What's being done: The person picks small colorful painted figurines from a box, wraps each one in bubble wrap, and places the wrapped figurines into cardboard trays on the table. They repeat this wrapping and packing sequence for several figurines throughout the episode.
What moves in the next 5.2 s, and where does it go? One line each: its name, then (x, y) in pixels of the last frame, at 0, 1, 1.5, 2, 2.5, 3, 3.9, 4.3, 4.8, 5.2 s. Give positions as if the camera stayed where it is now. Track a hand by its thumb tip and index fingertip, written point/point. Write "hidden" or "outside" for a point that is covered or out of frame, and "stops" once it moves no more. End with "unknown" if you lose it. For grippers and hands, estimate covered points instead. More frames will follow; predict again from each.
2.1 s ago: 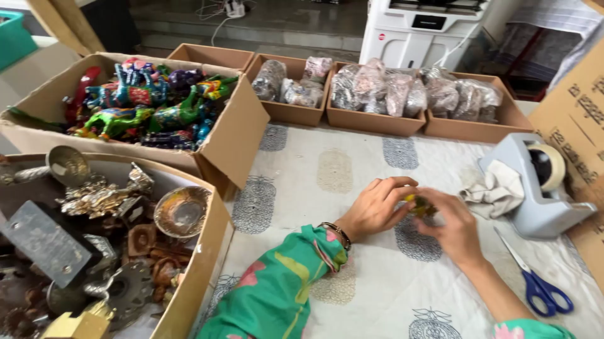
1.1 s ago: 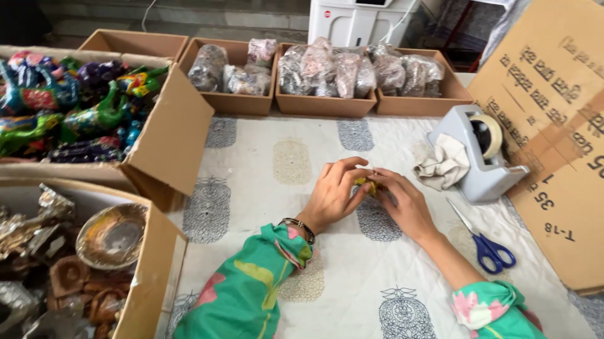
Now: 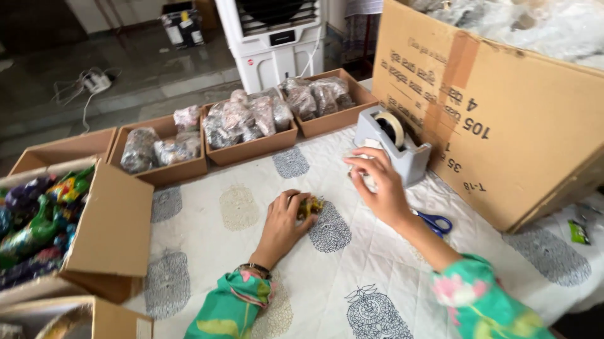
small yellow-green painted elephant figurine: (309, 206) hidden hidden (285, 202) (308, 197) (308, 199) (308, 203) stops
crumpled whitish piece of bubble wrap: hidden hidden hidden hidden hidden (573, 25) outside outside outside outside
right hand: (356, 175)/(349, 162) outside outside outside outside outside outside outside outside outside

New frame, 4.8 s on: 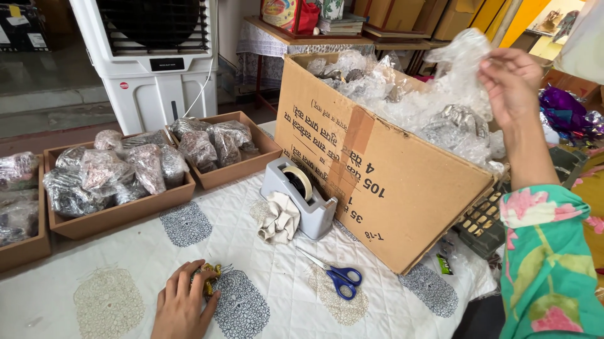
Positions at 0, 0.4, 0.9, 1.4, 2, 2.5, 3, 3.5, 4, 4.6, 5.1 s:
small yellow-green painted elephant figurine: (209, 278) (208, 279) (211, 278) (207, 274) (210, 270) (210, 270) (212, 267) (197, 287) stops
crumpled whitish piece of bubble wrap: (462, 73) (436, 87) (436, 87) (436, 87) (436, 87) (436, 87) (436, 87) hidden hidden hidden hidden
clear bubble wrap sheet: hidden (354, 70) (354, 70) (342, 67) (344, 68) (353, 50) (398, 27) (196, 182) (153, 260) (170, 303) (184, 275)
left hand: (218, 295)/(212, 272) (216, 297)/(212, 274) (221, 296)/(217, 268) (219, 290)/(214, 269) (220, 288)/(215, 267) (221, 287)/(215, 266) (221, 284)/(214, 262) (172, 257)/(121, 227) (104, 242)/(95, 232) (152, 260)/(141, 242) (76, 301)/(74, 273)
right hand: (489, 59)/(498, 48) (472, 58)/(472, 48) (356, 103)/(339, 86) (340, 81)/(338, 75) (337, 80)/(353, 83) (373, 33)/(366, 33) (378, 13)/(384, 8) (186, 196)/(178, 183) (202, 214)/(191, 202) (172, 237)/(174, 225) (233, 205)/(231, 203)

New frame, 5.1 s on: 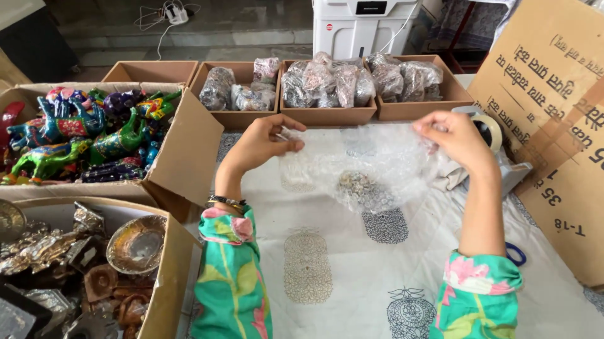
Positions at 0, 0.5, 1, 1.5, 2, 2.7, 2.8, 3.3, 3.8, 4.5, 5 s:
clear bubble wrap sheet: (363, 168) (363, 193) (369, 194) (318, 186) (287, 167) (310, 186) (306, 181) (304, 177) (321, 210) (360, 223) (362, 221)
left hand: (300, 149)/(302, 132) (334, 139)/(336, 130) (340, 146)/(337, 128) (300, 143)/(290, 135) (284, 154)/(277, 144) (310, 148)/(309, 135) (307, 147)/(306, 136) (308, 141)/(302, 132) (325, 143)/(320, 127) (336, 162)/(334, 143) (331, 148)/(333, 141)
right hand: (418, 129)/(415, 129) (349, 151)/(361, 112) (366, 140)/(366, 120) outside outside outside outside outside unknown

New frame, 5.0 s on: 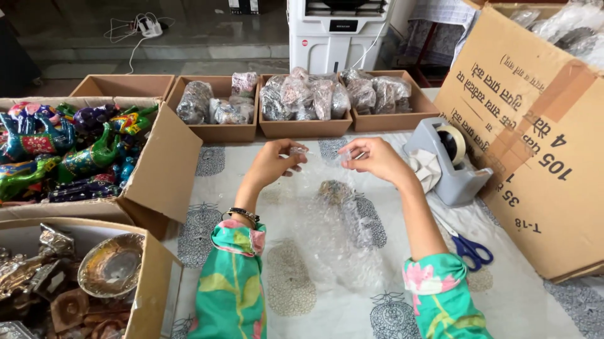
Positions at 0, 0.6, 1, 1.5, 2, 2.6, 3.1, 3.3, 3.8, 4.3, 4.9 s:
small yellow-green painted elephant figurine: (333, 192) (333, 192) (333, 192) (333, 192) (340, 192) (340, 188) (335, 175) (326, 194) (332, 210) (330, 207) (343, 214)
clear bubble wrap sheet: (335, 226) (327, 222) (337, 230) (339, 228) (325, 237) (323, 232) (330, 211) (320, 223) (326, 227) (324, 229) (334, 222)
left hand: (303, 157)/(305, 150) (309, 159)/(307, 160) (309, 161)/(307, 162) (304, 164)/(301, 166) (277, 182)/(281, 174) (308, 221)/(298, 200) (311, 207)/(317, 181) (309, 216)/(321, 182) (304, 233)/(332, 175) (321, 229)/(329, 210) (331, 242)/(347, 222)
right hand: (344, 165)/(341, 154) (350, 158)/(355, 158) (351, 158)/(355, 156) (353, 161)/(355, 159) (350, 210)/(338, 180) (345, 209)/(334, 178) (342, 196)/(329, 162) (338, 214)/(322, 182) (348, 230)/(327, 202) (344, 229)/(330, 207) (339, 216)/(328, 205)

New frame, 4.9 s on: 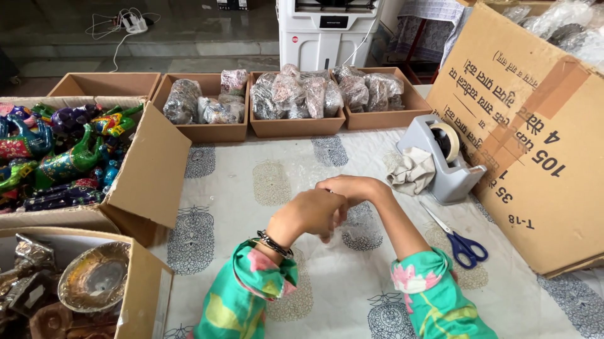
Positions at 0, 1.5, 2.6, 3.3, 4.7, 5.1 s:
small yellow-green painted elephant figurine: (335, 213) (321, 208) (333, 201) (321, 204) (323, 198) (327, 200)
clear bubble wrap sheet: (326, 221) (319, 223) (327, 192) (319, 200) (316, 182) (317, 201)
left hand: (324, 242)/(339, 221) (296, 219)/(298, 199) (328, 232)/(326, 214) (314, 188)/(313, 186) (326, 243)/(326, 226) (317, 202)/(317, 200)
right hand: (331, 215)/(320, 204) (333, 224)/(315, 199) (323, 182)/(316, 172) (332, 202)/(333, 190) (341, 186)/(345, 181) (343, 201)/(335, 188)

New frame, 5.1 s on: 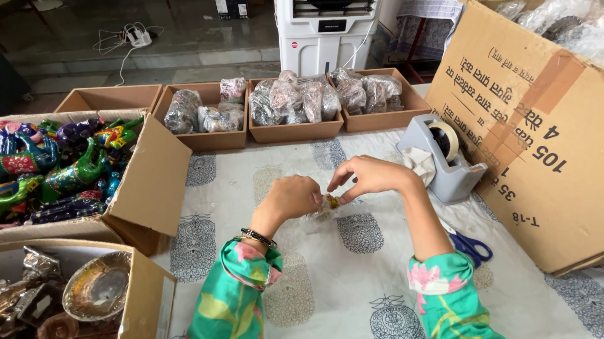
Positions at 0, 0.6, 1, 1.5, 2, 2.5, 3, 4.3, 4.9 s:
clear bubble wrap sheet: (316, 205) (319, 206) (316, 207) (318, 206) (319, 207) (317, 210) (316, 208) (327, 204) (330, 202)
left hand: (316, 206)/(317, 204) (314, 199)/(315, 197) (316, 197)/(315, 196) (313, 194)/(311, 195) (312, 188)/(309, 187) (312, 189)/(309, 186) (305, 184)/(303, 183) (307, 194)/(306, 194) (306, 195)/(305, 195)
right hand: (342, 205)/(333, 192) (330, 200)/(327, 193) (330, 199)/(329, 192) (327, 202)/(328, 195) (329, 199)/(330, 195) (331, 204)/(331, 198) (329, 216)/(329, 209) (366, 182)/(366, 181) (377, 192)/(382, 184)

